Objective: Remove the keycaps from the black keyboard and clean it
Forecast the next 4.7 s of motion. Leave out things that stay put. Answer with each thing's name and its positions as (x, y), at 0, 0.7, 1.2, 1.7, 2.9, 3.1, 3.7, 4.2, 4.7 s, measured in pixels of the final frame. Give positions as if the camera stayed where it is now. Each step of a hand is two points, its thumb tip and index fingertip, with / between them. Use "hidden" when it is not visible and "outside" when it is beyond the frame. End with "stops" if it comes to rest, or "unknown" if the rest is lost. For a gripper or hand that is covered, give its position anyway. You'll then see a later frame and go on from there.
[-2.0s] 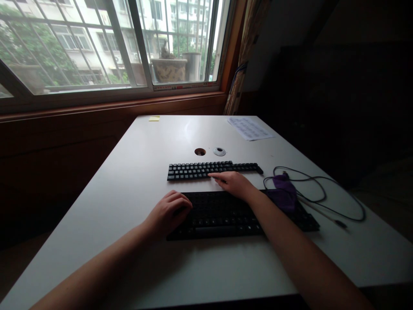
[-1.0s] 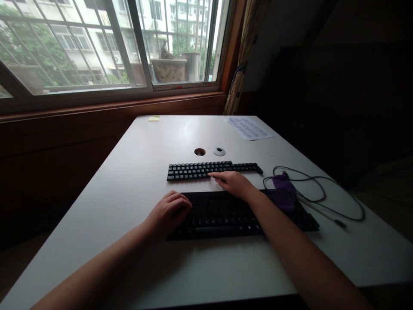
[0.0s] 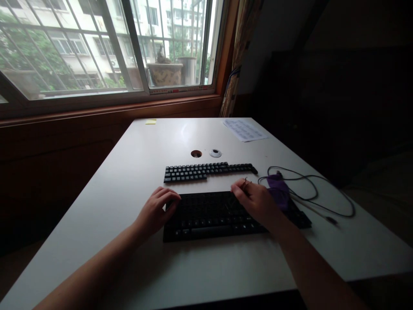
wire keycap puller: (244, 184) (239, 204) (237, 202) (213, 201) (211, 207) (212, 208) (216, 208) (216, 226) (216, 226)
black keycap: hidden hidden (222, 208) (190, 211) (186, 212) (187, 213) (191, 216) (191, 213) (190, 213)
left hand: (176, 202)/(181, 202) (173, 200)/(177, 200) (180, 203)/(183, 204) (188, 216)/(191, 209) (184, 215)/(185, 212) (187, 217)/(185, 213) (189, 220)/(187, 217) (189, 219)/(186, 215) (189, 217)/(187, 215)
right hand: (235, 186)/(235, 193) (237, 196)/(237, 202) (240, 192)/(237, 197) (218, 195)/(213, 197) (216, 204)/(208, 204) (218, 206)/(209, 207) (222, 202)/(215, 204) (210, 219)/(196, 210) (205, 223)/(191, 212)

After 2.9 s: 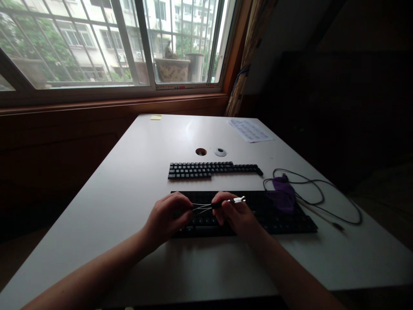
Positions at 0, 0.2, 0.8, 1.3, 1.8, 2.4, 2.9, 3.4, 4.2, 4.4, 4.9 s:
wire keycap puller: (217, 206) (218, 207) (223, 207) (223, 225) (222, 225) (222, 225) (223, 227) (226, 199) (225, 181) (229, 181) (224, 183)
black keycap: (192, 209) (192, 210) (196, 214) (196, 210) (195, 211) (198, 212) (199, 214) (214, 196) (217, 180) (218, 181) (215, 177)
left hand: (190, 212)/(190, 209) (193, 214)/(191, 210) (195, 218)/(192, 214) (195, 216)/(192, 212) (195, 214)/(193, 212) (195, 215)/(195, 212) (197, 215)/(197, 215) (190, 206)/(194, 208) (184, 201)/(189, 201) stops
right hand: (222, 203)/(214, 203) (225, 205)/(215, 205) (230, 201)/(222, 203) (216, 217)/(203, 207) (211, 221)/(197, 209) (205, 219)/(201, 208) (206, 222)/(200, 211) (217, 200)/(213, 194) (220, 182)/(217, 177) (224, 181)/(219, 176) (223, 184)/(216, 177)

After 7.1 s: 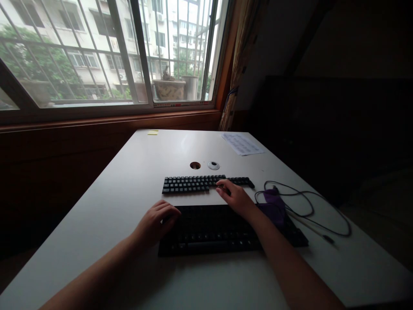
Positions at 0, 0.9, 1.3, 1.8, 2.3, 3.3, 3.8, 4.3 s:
wire keycap puller: (223, 188) (263, 211) (248, 220) (246, 219) (242, 213) (203, 209) stops
black keycap: hidden hidden hidden hidden (225, 221) (184, 218) (184, 218) (180, 219)
left hand: (176, 215)/(180, 217) (168, 207)/(170, 208) (168, 208)/(169, 209) (168, 208)/(169, 208) (172, 209)/(175, 209) (182, 221)/(182, 216) (182, 222)/(181, 220) (178, 221)/(179, 219)
right hand: (219, 190)/(217, 186) (268, 203)/(262, 203) (248, 212)/(249, 218) (246, 208)/(245, 214) (247, 205)/(244, 208) (210, 201)/(206, 204) (210, 204)/(206, 206) (213, 207)/(206, 208)

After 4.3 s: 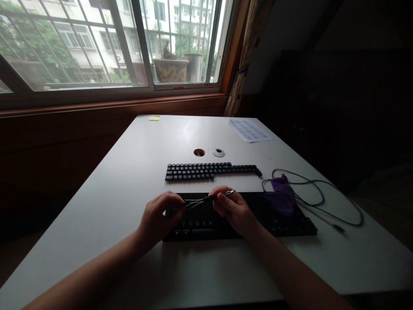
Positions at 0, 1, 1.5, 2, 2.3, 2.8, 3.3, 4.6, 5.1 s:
wire keycap puller: (208, 199) (210, 200) (220, 212) (216, 230) (219, 228) (218, 223) (219, 221) (224, 181) (231, 186)
black keycap: (184, 206) (183, 201) (187, 207) (188, 209) (190, 209) (192, 210) (196, 210) (222, 182) (222, 182)
left hand: (181, 208)/(182, 206) (183, 205)/(180, 203) (185, 211)/(184, 208) (185, 212)/(184, 210) (185, 211)/(185, 209) (185, 212)/(186, 209) (188, 212)/(191, 211) (168, 192)/(172, 190) (171, 193)/(174, 192)
right hand: (218, 194)/(211, 196) (221, 202)/(212, 200) (213, 210)/(201, 201) (206, 220)/(190, 210) (207, 220)/(193, 213) (205, 218)/(196, 212) (203, 217)/(197, 208) (224, 185)/(225, 182) (232, 186)/(224, 180)

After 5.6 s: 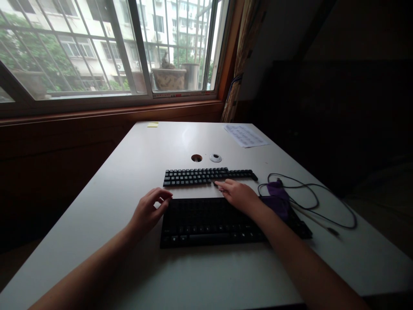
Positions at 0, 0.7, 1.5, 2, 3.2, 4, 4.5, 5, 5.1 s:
wire keycap puller: (222, 189) (219, 188) (219, 189) (217, 189) (214, 190) (218, 189) (217, 190) (230, 181) (237, 180)
right hand: (223, 191)/(215, 183) (221, 191)/(214, 180) (221, 191)/(213, 180) (220, 190)/(211, 178) (214, 191)/(210, 181) (217, 190)/(214, 180) (217, 190)/(214, 180) (228, 180)/(225, 178) (236, 178)/(231, 182)

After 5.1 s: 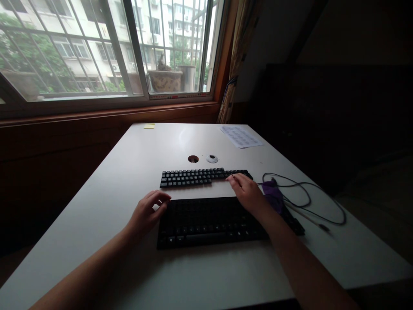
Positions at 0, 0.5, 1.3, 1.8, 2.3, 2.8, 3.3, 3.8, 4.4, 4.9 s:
wire keycap puller: (232, 180) (255, 198) (248, 211) (249, 210) (251, 209) (250, 207) (215, 207) (204, 209) (202, 211) (201, 210)
black keycap: hidden hidden hidden (236, 220) (238, 217) (234, 216) (197, 217) (186, 219) stops
left hand: (166, 202)/(171, 202) (167, 202)/(170, 202) (167, 203)/(170, 203) (168, 204)/(171, 204) (167, 204)/(171, 204) (168, 205)/(172, 205) (181, 221)/(185, 216) (182, 224)/(183, 220) (183, 223)/(184, 219) (184, 223)/(186, 214)
right hand: (231, 178)/(227, 182) (248, 197)/(245, 204) (250, 200)/(247, 207) (253, 198)/(250, 205) (252, 198)/(249, 205) (252, 196)/(249, 202) (220, 197)/(216, 202) (210, 200)/(205, 203) stops

